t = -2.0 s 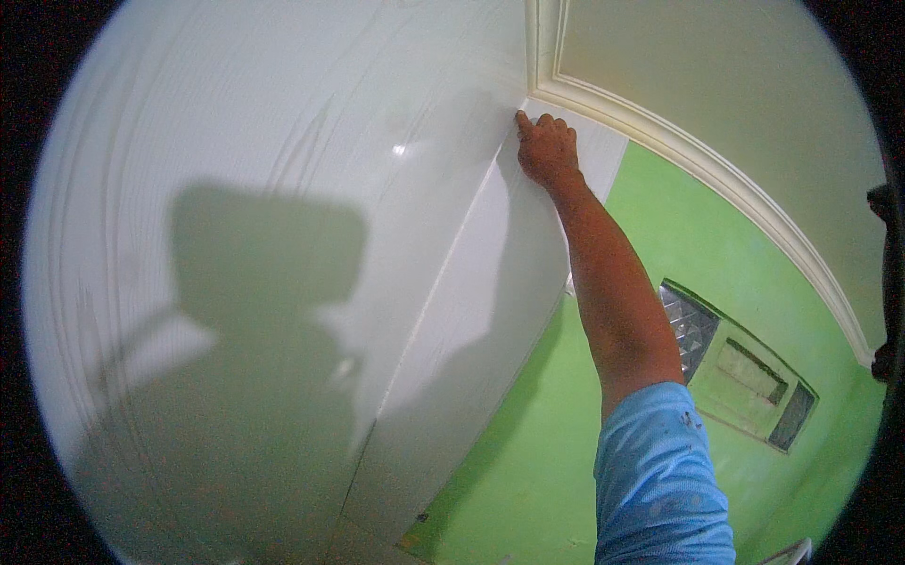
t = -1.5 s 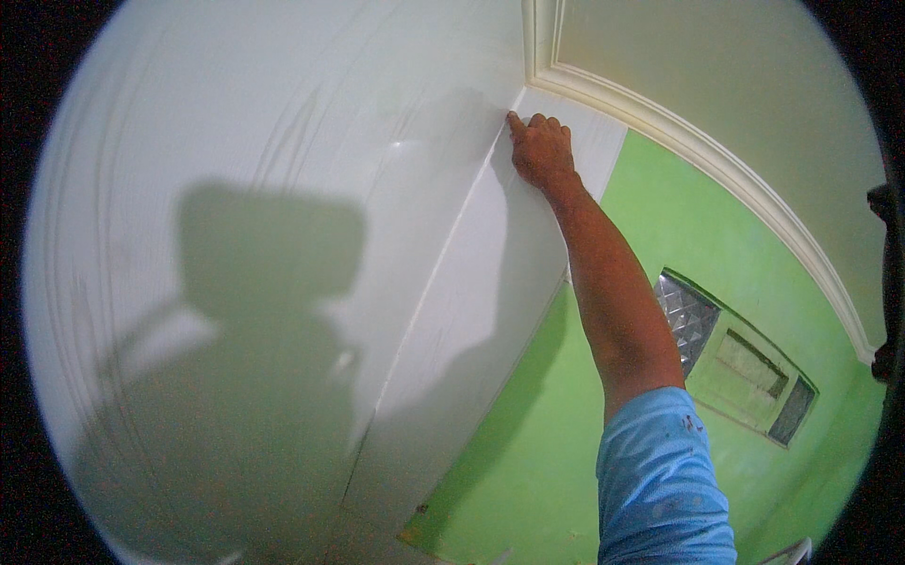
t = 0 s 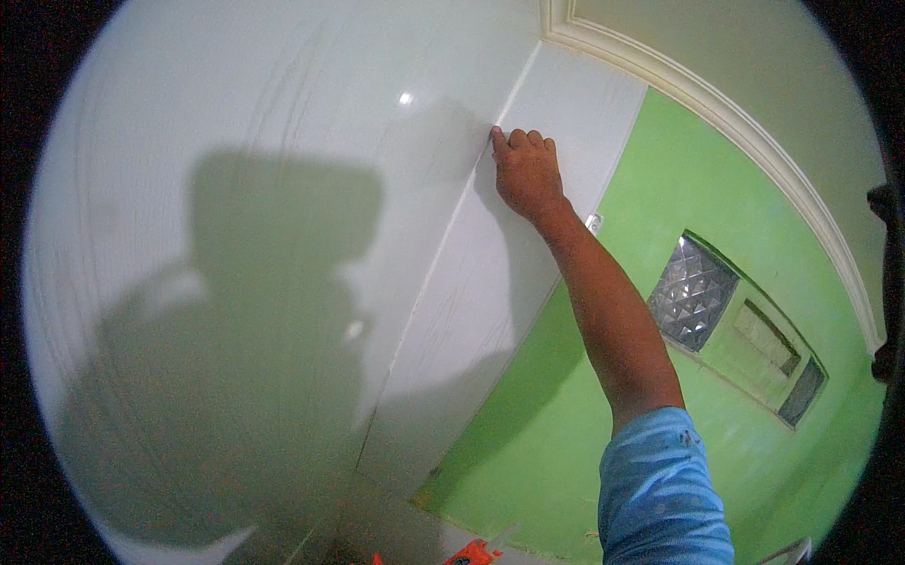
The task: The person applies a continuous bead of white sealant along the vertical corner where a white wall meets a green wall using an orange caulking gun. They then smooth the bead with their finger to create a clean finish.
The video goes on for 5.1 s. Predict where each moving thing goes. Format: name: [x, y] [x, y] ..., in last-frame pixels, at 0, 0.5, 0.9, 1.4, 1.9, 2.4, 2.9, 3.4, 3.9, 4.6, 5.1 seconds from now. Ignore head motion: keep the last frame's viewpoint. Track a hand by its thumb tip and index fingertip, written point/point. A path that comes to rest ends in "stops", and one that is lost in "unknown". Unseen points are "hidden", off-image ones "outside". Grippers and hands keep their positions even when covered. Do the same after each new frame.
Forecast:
orange caulking gun with sealant tube: [468, 557] [455, 556] outside outside outside outside outside hidden hidden hidden hidden
right hand: [499, 154]/[495, 129] [490, 166]/[486, 141] [477, 171]/[473, 146] [471, 182]/[464, 155] [462, 202]/[454, 172] [447, 231]/[438, 196] [424, 259]/[416, 218] [411, 283]/[405, 244] [401, 308]/[398, 269] [387, 334]/[380, 298] [384, 350]/[384, 316]

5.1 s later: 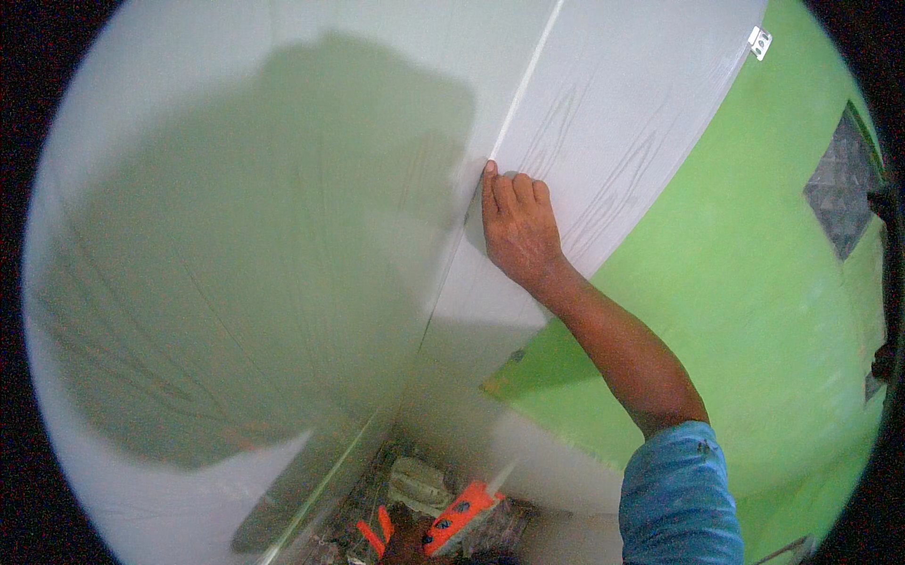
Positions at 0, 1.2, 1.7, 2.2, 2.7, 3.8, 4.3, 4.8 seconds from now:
orange caulking gun with sealant tube: hidden hidden [498, 459] [580, 396] [622, 344] [616, 336] [607, 337] [602, 335]
right hand: [495, 209]/[494, 166] [499, 292]/[501, 253] [524, 491]/[524, 452] [529, 514]/[544, 480] [579, 458]/[597, 426] [592, 444]/[595, 403] [583, 451]/[588, 410] [598, 436]/[579, 408]

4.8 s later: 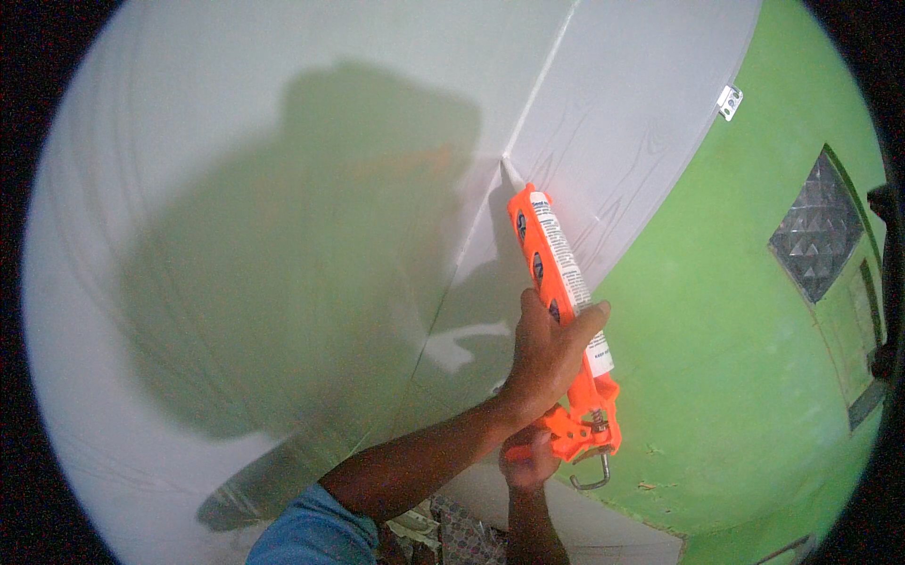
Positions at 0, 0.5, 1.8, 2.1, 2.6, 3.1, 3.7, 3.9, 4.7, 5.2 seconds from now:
orange caulking gun with sealant tube: [567, 314] [561, 316] [547, 313] [545, 312] [538, 320] [534, 326] stops
left hand: [595, 307]/[568, 303] [592, 308]/[560, 305] [576, 314]/[542, 309] [574, 300]/[542, 298] [565, 308]/[537, 308] [558, 314]/[529, 313] [553, 313]/[527, 314] [553, 315]/[527, 316] stops
right hand: [546, 433]/[537, 400] [525, 435]/[523, 412] [516, 444]/[515, 410] [531, 431]/[515, 406] [526, 443]/[501, 426] [523, 443]/[499, 434] [514, 452]/[508, 423] [526, 451]/[505, 427] [527, 447]/[500, 435] [527, 448]/[521, 417]

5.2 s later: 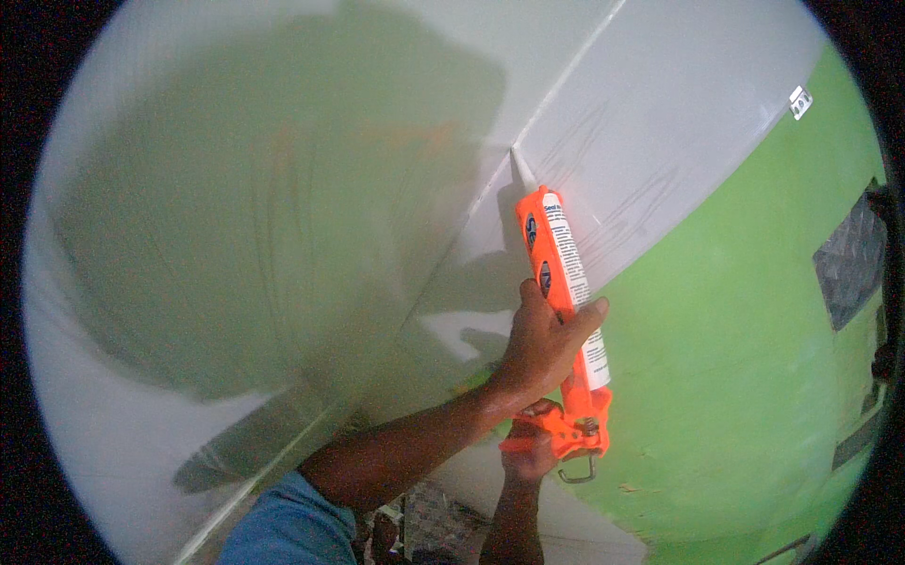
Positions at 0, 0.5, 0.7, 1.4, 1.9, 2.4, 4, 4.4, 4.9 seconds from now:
orange caulking gun with sealant tube: [568, 311] [572, 311] [576, 310] [585, 310] stops
left hand: [595, 305]/[567, 298] [596, 308]/[567, 299] [600, 310]/[569, 299] [612, 310]/[572, 298] [608, 309]/[577, 296] [610, 311]/[580, 297] stops
right hand: [548, 440]/[545, 403] [548, 437]/[543, 401] [560, 430]/[540, 404] [569, 428]/[544, 399] [561, 432]/[556, 392] [568, 431]/[550, 400] [575, 435]/[545, 413] [566, 434]/[563, 393] [572, 434]/[551, 405]

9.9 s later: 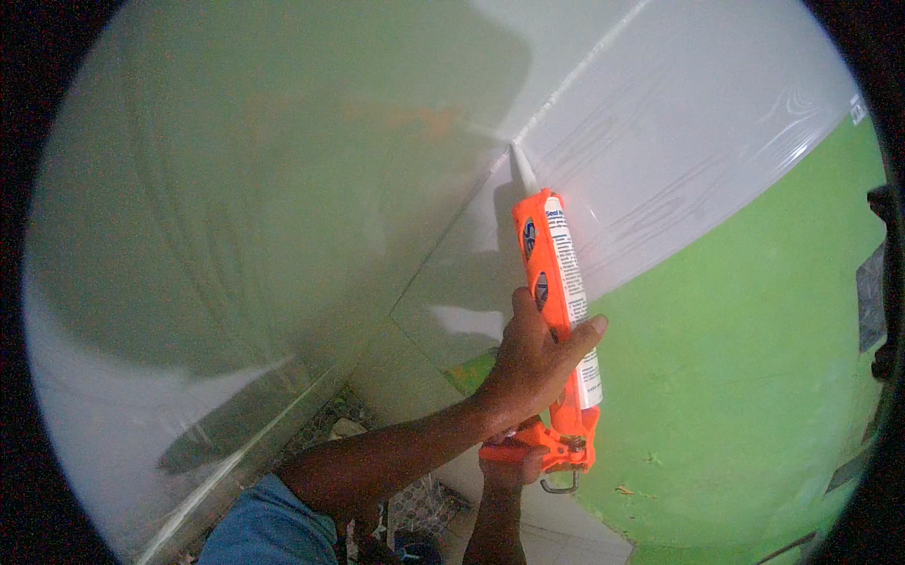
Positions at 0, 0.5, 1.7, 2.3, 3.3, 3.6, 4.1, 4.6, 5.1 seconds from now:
orange caulking gun with sealant tube: [563, 323] [562, 323] [561, 327] [560, 327] [562, 330] [563, 331] [560, 333] [551, 343] [516, 438]
left hand: [593, 323]/[555, 306] [590, 322]/[554, 303] [596, 323]/[552, 308] [591, 326]/[556, 308] [598, 326]/[553, 312] [597, 329]/[551, 313] [590, 332]/[556, 315] [581, 343]/[560, 323] [538, 466]/[520, 406]
right hand: [546, 455]/[518, 425] [549, 462]/[521, 416] [542, 463]/[515, 426] [543, 457]/[518, 431] [538, 470]/[534, 413] [542, 477]/[529, 414] [547, 462]/[515, 435] [533, 475]/[521, 438] [648, 380]/[671, 333]

